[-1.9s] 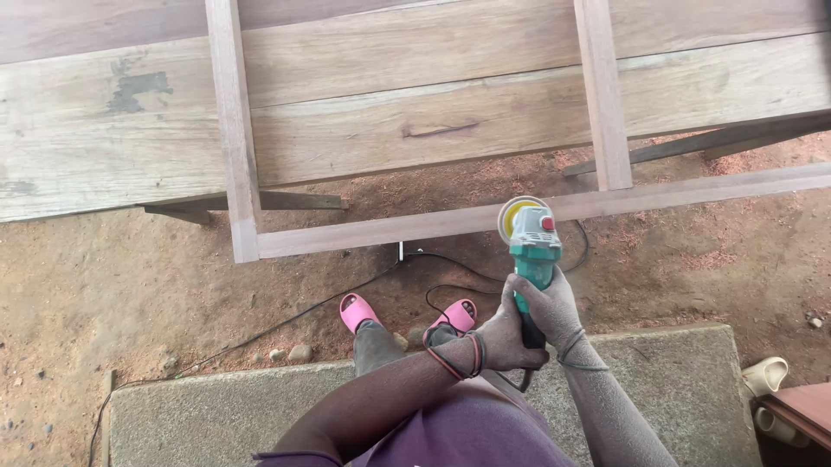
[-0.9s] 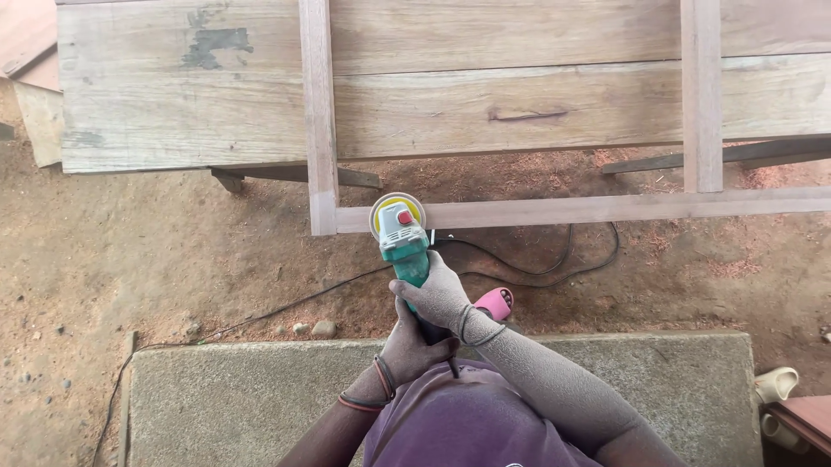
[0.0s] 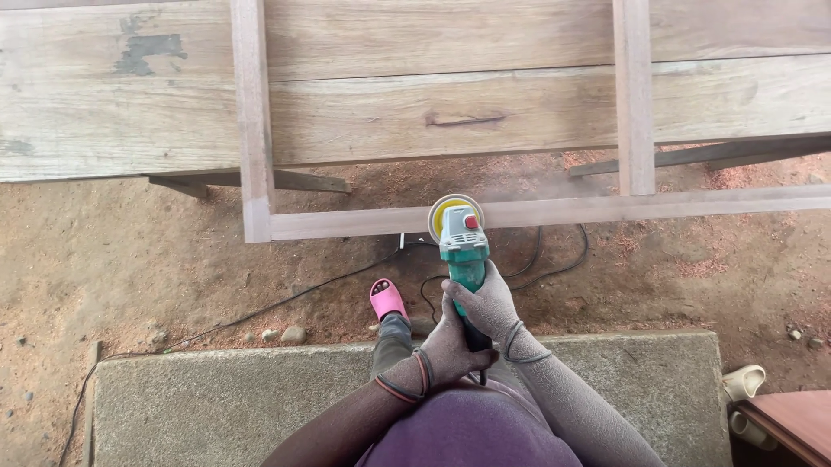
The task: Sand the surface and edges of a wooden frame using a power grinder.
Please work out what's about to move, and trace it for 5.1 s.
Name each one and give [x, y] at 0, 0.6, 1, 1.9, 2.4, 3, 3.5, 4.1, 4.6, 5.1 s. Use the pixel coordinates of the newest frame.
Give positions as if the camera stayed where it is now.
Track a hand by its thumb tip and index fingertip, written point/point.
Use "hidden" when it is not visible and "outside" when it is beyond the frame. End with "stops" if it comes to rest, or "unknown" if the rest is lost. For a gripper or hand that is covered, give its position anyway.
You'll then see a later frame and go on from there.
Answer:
green angle grinder with yellow sanding disc: [465, 259] [554, 255] [592, 256] [322, 260] [392, 258] [441, 255] [311, 262] [398, 264] [464, 259] [535, 255]
left hand: [494, 356]/[451, 289] [569, 358]/[527, 278] [596, 356]/[551, 269] [377, 341]/[325, 296] [427, 353]/[384, 289] [458, 359]/[417, 281] [364, 346]/[311, 292] [431, 362]/[383, 294] [492, 361]/[455, 288] [551, 359]/[504, 274]
right hand: [447, 284]/[469, 265] [533, 277]/[548, 263] [572, 272]/[580, 262] [308, 291]/[334, 267] [375, 286]/[402, 263] [420, 280]/[441, 262] [296, 295]/[325, 269] [380, 294]/[406, 269] [444, 285]/[464, 268] [516, 276]/[527, 263]

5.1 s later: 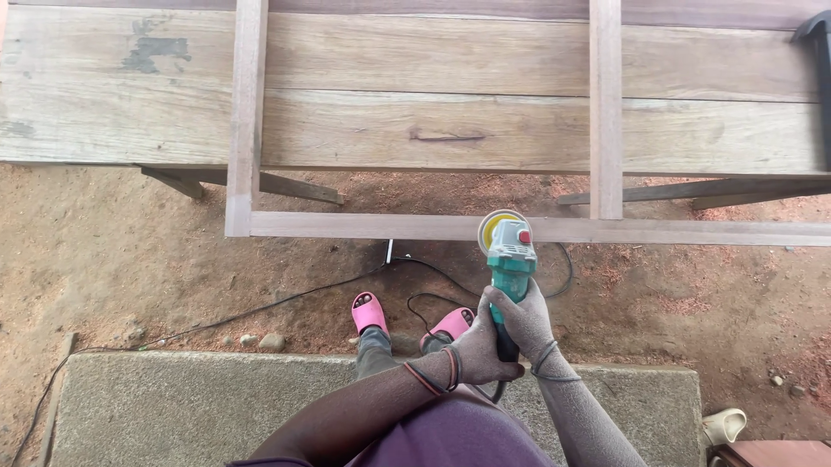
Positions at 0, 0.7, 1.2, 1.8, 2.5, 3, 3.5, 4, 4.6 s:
green angle grinder with yellow sanding disc: [510, 271] [522, 267] [298, 251] [285, 253] [388, 265] [455, 273] [509, 276] [349, 250] [283, 252]
left hand: [519, 373]/[480, 288] [515, 369]/[486, 283] [341, 332]/[286, 284] [328, 333]/[279, 283] [418, 354]/[366, 294] [478, 370]/[431, 299] [506, 375]/[471, 294] [379, 334]/[334, 280] [325, 327]/[274, 283]
right hand: [491, 290]/[503, 279] [496, 287]/[509, 275] [283, 281]/[310, 255] [270, 283]/[300, 256] [370, 291]/[394, 272] [435, 295]/[454, 282] [487, 294]/[499, 284] [332, 277]/[351, 258] [269, 282]/[292, 260]

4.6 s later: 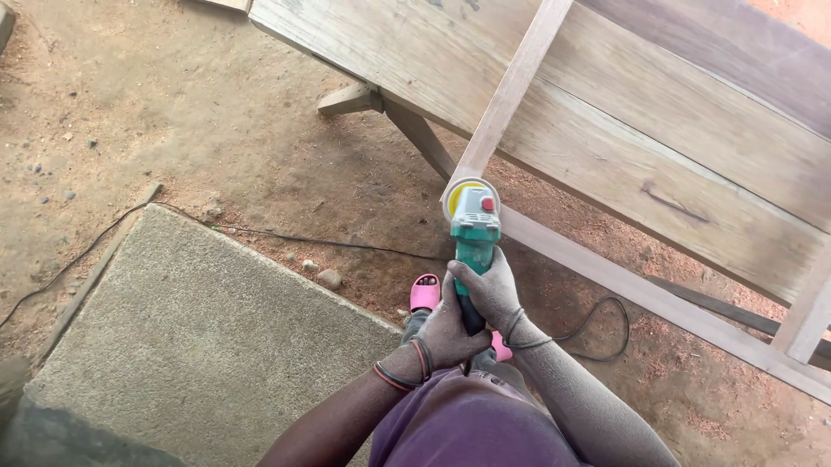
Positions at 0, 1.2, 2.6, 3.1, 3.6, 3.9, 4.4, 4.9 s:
green angle grinder with yellow sanding disc: [474, 241] [469, 239] [490, 245] [470, 239] [468, 239] [470, 243] [463, 238] [502, 261]
left hand: [489, 333]/[447, 264] [482, 334]/[440, 266] [499, 342]/[461, 269] [486, 331]/[446, 265] [483, 332]/[443, 268] [486, 337]/[445, 269] [480, 333]/[438, 264] [508, 356]/[471, 285]
right hand: [453, 265]/[471, 250] [447, 265]/[465, 250] [468, 270]/[486, 255] [450, 262]/[468, 248] [447, 263]/[467, 248] [449, 267]/[469, 252] [442, 262]/[461, 244] [479, 285]/[499, 270]

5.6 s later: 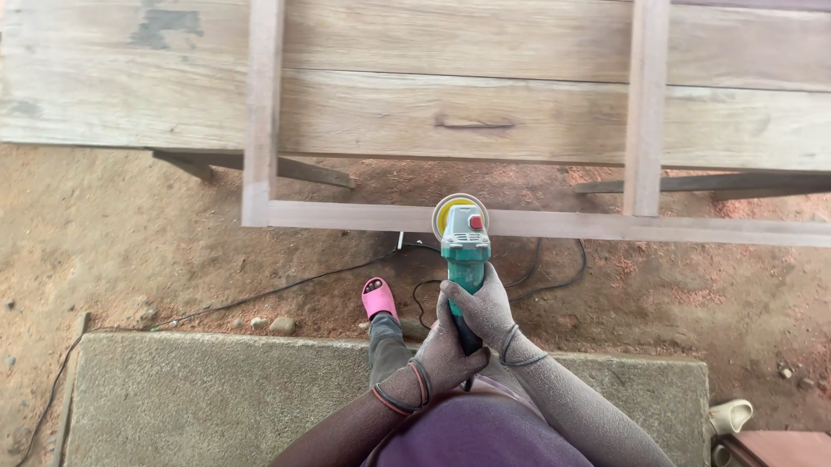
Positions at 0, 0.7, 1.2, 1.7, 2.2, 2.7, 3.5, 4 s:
green angle grinder with yellow sanding disc: [465, 259] [588, 269] [618, 274] [450, 252] [482, 262] [557, 261] [680, 262] [592, 257]
left hand: [485, 352]/[439, 284] [588, 367]/[550, 286] [599, 366]/[575, 283] [481, 344]/[432, 288] [506, 355]/[460, 293] [574, 357]/[530, 288] [684, 359]/[638, 275] [601, 350]/[555, 278]
right hand: [444, 286]/[465, 266] [564, 287]/[574, 275] [590, 287]/[600, 278] [433, 281]/[454, 262] [464, 288]/[482, 273] [542, 285]/[554, 269] [656, 279]/[657, 271] [573, 276]/[583, 263]

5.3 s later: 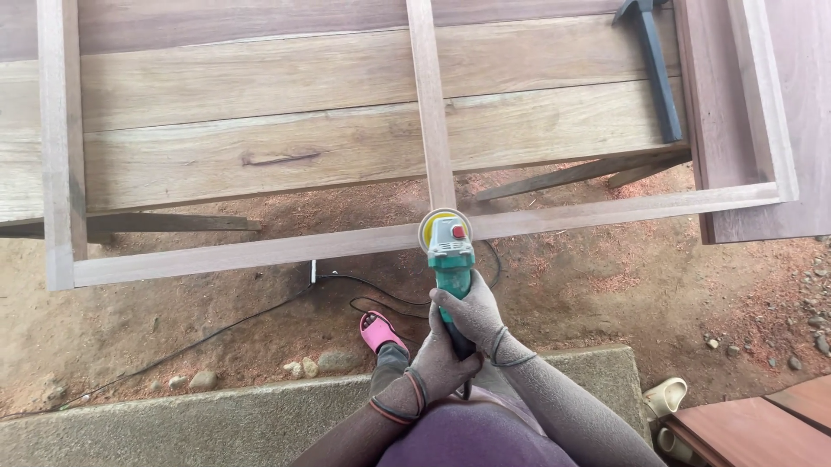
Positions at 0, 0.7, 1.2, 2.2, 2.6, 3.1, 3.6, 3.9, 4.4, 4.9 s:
green angle grinder with yellow sanding disc: [452, 269] [542, 263] [508, 262] [284, 298] [321, 293] [429, 283] [515, 269] [563, 258] [573, 251] [470, 268]
left hand: [479, 356]/[431, 295] [551, 356]/[511, 280] [517, 352]/[478, 281] [336, 373]/[288, 332] [367, 373]/[313, 326] [461, 372]/[414, 313] [536, 359]/[489, 297] [576, 347]/[530, 278] [574, 342]/[529, 271] [489, 357]/[445, 291]
right hand: [435, 293]/[453, 277] [522, 284]/[529, 273] [489, 282]/[498, 270] [268, 333]/[298, 303] [305, 326]/[333, 299] [414, 309]/[434, 288] [497, 291]/[508, 278] [544, 276]/[550, 266] [553, 267]/[556, 260] [452, 290]/[465, 277]

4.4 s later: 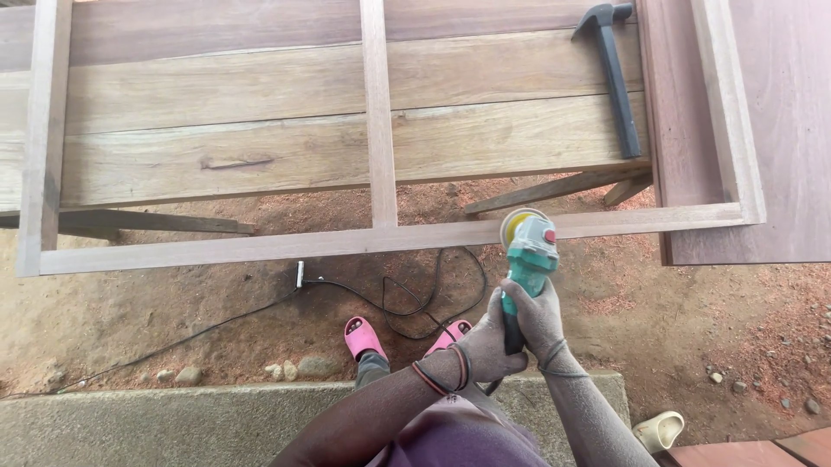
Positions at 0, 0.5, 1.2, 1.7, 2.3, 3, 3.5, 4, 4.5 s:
green angle grinder with yellow sanding disc: [530, 267] [424, 278] [272, 288] [257, 292] [299, 288] [171, 298] [231, 297] [324, 292] [413, 287]
left hand: [521, 361]/[485, 285] [432, 369]/[397, 299] [304, 370]/[257, 322] [293, 370]/[249, 326] [316, 378]/[288, 316] [213, 372]/[172, 331] [271, 378]/[227, 332] [355, 377]/[311, 325] [435, 379]/[389, 317]
right hand: [508, 283]/[515, 275] [403, 298]/[422, 286] [253, 317]/[287, 292] [235, 322]/[271, 296] [278, 315]/[310, 292] [147, 331]/[190, 305] [209, 333]/[247, 308] [305, 323]/[337, 299] [394, 315]/[419, 296]

